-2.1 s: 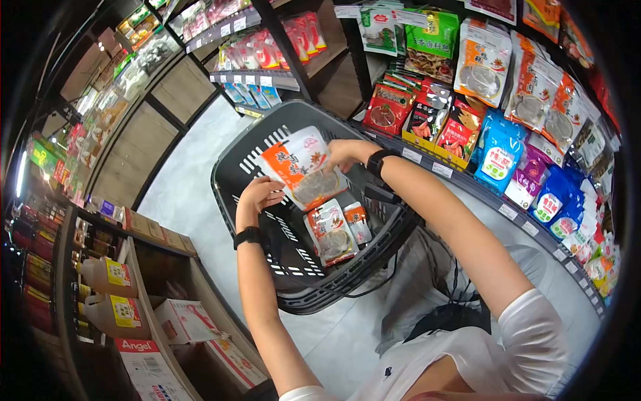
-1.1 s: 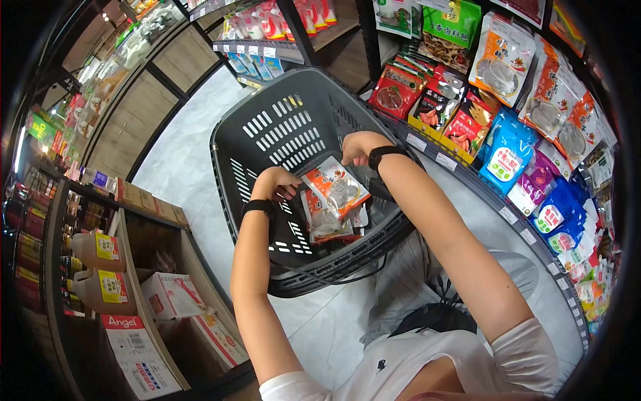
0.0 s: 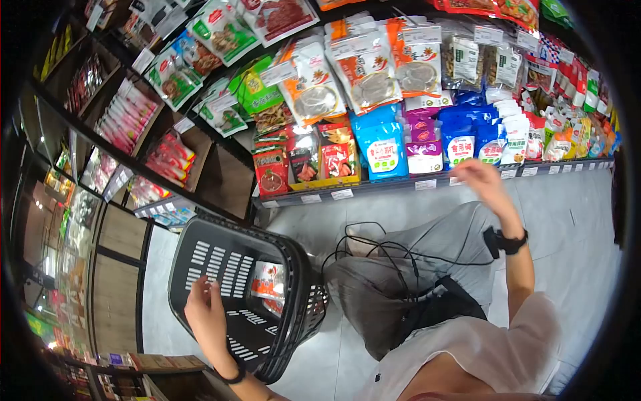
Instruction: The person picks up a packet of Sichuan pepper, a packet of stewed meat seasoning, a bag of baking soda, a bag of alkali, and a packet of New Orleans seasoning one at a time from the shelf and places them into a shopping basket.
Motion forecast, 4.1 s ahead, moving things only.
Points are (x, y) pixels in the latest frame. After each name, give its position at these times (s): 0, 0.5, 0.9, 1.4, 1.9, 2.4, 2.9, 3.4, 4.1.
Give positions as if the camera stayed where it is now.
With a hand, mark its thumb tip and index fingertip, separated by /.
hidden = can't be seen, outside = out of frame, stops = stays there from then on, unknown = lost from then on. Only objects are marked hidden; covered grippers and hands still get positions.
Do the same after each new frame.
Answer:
light blue baking soda bag: (384, 151) (384, 151) (384, 151) (384, 151) (384, 151) (380, 151) (381, 152) (381, 155) (399, 188)
left hand: (215, 285)/(208, 281) (331, 287)/(324, 281) (377, 247)/(374, 245) (407, 191)/(407, 194) (360, 185)/(361, 186) (371, 158)/(367, 155) (373, 167)/(370, 164) (374, 170)/(372, 169) (387, 193)/(387, 186)
right hand: (463, 178)/(458, 177) (533, 198)/(529, 196) (537, 203)/(532, 201) (548, 217)/(545, 214) (460, 159)/(456, 159) (392, 154)/(398, 152) (397, 158)/(400, 159) (398, 160)/(401, 161) (411, 187)/(407, 178)

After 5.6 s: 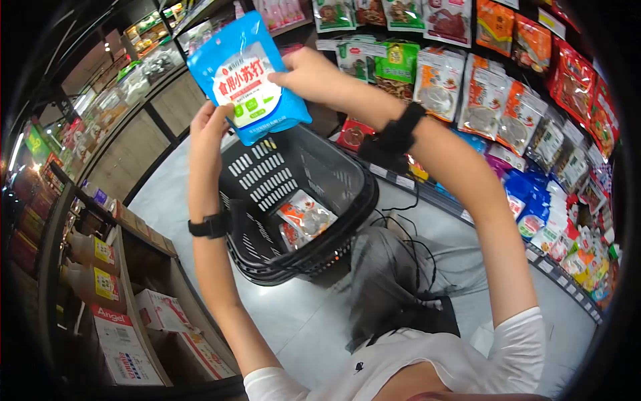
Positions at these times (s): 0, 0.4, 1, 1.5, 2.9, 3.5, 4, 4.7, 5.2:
light blue baking soda bag: (247, 80) (262, 157) (302, 203) (319, 225) stops
left hand: (230, 108)/(233, 101) (253, 167)/(256, 165) (290, 201)/(289, 211) (287, 200)/(288, 205) (470, 213)/(470, 209) (457, 157)/(458, 160) (442, 163)/(441, 162) (448, 169)/(445, 166) (457, 174)/(451, 166)
right hand: (271, 83)/(278, 80) (272, 150)/(278, 151) (319, 186)/(323, 190) (306, 174)/(307, 174) (522, 260)/(520, 257) (505, 188)/(503, 186) (472, 174)/(475, 174) (466, 181)/(472, 182) (472, 183)/(476, 178)

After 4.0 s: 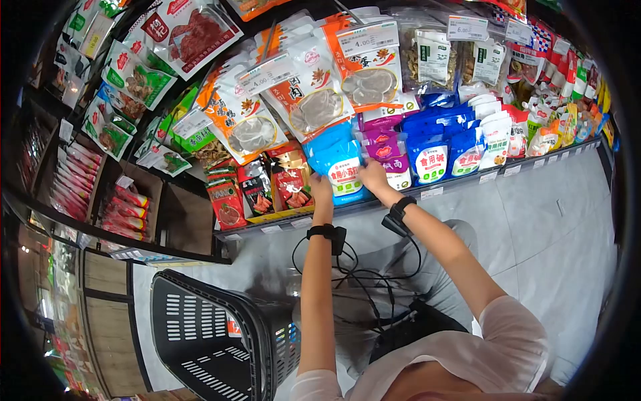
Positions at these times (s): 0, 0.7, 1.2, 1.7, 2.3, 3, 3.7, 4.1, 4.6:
light blue baking soda bag: (342, 171) (342, 178) (344, 184) (360, 247) (338, 346) (127, 400) (216, 308) (244, 320) (244, 320)
left hand: (321, 176)/(320, 173) (329, 185)/(324, 183) (337, 199)/(324, 194) (347, 259)/(330, 258) (312, 371)/(302, 364) outside/(105, 397) (182, 334)/(183, 334) (187, 336)/(189, 335) (144, 315)/(148, 313)
right hand: (358, 168)/(363, 163) (357, 182)/(365, 174) (362, 193)/(364, 179) (379, 235)/(383, 223) (353, 355)/(348, 337) outside/(105, 388) (200, 308)/(205, 297) (218, 307)/(221, 306) (126, 312)/(131, 307)

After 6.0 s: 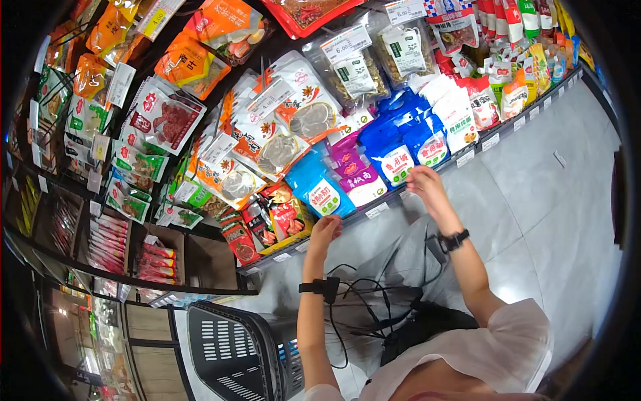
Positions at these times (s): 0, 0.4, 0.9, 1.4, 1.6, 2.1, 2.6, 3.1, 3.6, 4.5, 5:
purple and white alkali bag: (358, 176) (358, 176) (356, 180) (363, 188) (365, 192) (364, 202) (357, 214) (344, 261) (282, 380) (214, 354) (260, 363)
left hand: (336, 219)/(338, 217) (346, 205)/(343, 201) (352, 197)/(349, 195) (351, 208)/(350, 209) (349, 207)/(349, 209) (349, 208)/(351, 209) (336, 227)/(336, 227) (328, 271)/(333, 268) (274, 389)/(277, 378) (220, 353)/(224, 355) (250, 354)/(252, 357)
right hand: (416, 174)/(412, 173) (387, 177)/(384, 170) (378, 177)/(376, 172) (379, 184)/(380, 174) (379, 189)/(381, 177) (377, 196)/(374, 185) (371, 214)/(371, 208) (364, 260)/(373, 256) (306, 374)/(307, 363) (215, 347)/(217, 339) (252, 352)/(255, 353)

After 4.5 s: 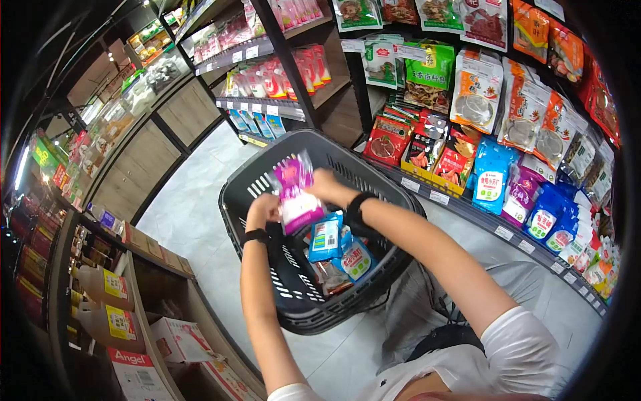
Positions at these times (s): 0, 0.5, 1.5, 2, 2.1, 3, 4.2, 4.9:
purple and white alkali bag: (295, 194) (328, 248) (352, 253) (352, 253) hidden hidden hidden hidden
left hand: (278, 198)/(280, 204) (313, 229)/(311, 235) (291, 166)/(295, 174) (497, 339)/(484, 338) (515, 338)/(505, 334) (458, 265)/(450, 259) (431, 235)/(417, 227) (435, 240)/(431, 241)
right hand: (302, 189)/(311, 183) (319, 230)/(318, 233) (413, 171)/(404, 173) (540, 235)/(535, 233) (552, 247)/(549, 245) (558, 287)/(556, 285) (541, 282)/(540, 283) (540, 290)/(539, 287)

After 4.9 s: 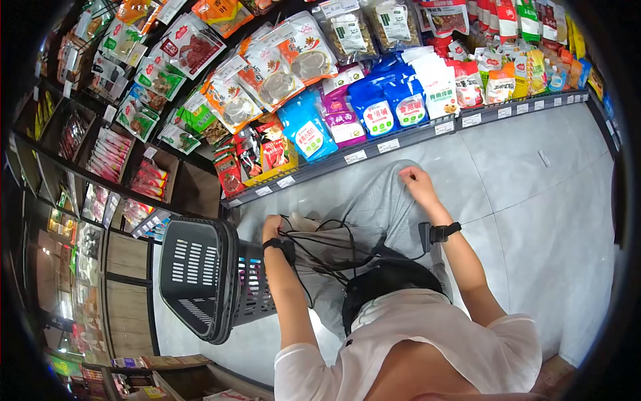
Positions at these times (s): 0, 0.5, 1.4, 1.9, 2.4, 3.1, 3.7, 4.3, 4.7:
dark blue alkali bag: (409, 104) (409, 104) (409, 104) (409, 104) (408, 104) (417, 128) (345, 128) (149, 238) (145, 260)
left hand: (283, 221)/(283, 223) (277, 225)/(279, 218) (325, 164)/(330, 161) (375, 119)/(377, 116) (392, 117)/(387, 108) (402, 138)/(402, 131) (329, 145)/(329, 142) (150, 257)/(152, 261) (143, 275)/(144, 273)
right hand: (404, 176)/(402, 174) (432, 181)/(426, 183) (428, 149)/(424, 151) (425, 111)/(428, 109) (416, 116)/(421, 104) (421, 131)/(425, 122) (355, 136)/(362, 128) (150, 229)/(159, 219) (144, 253)/(151, 246)

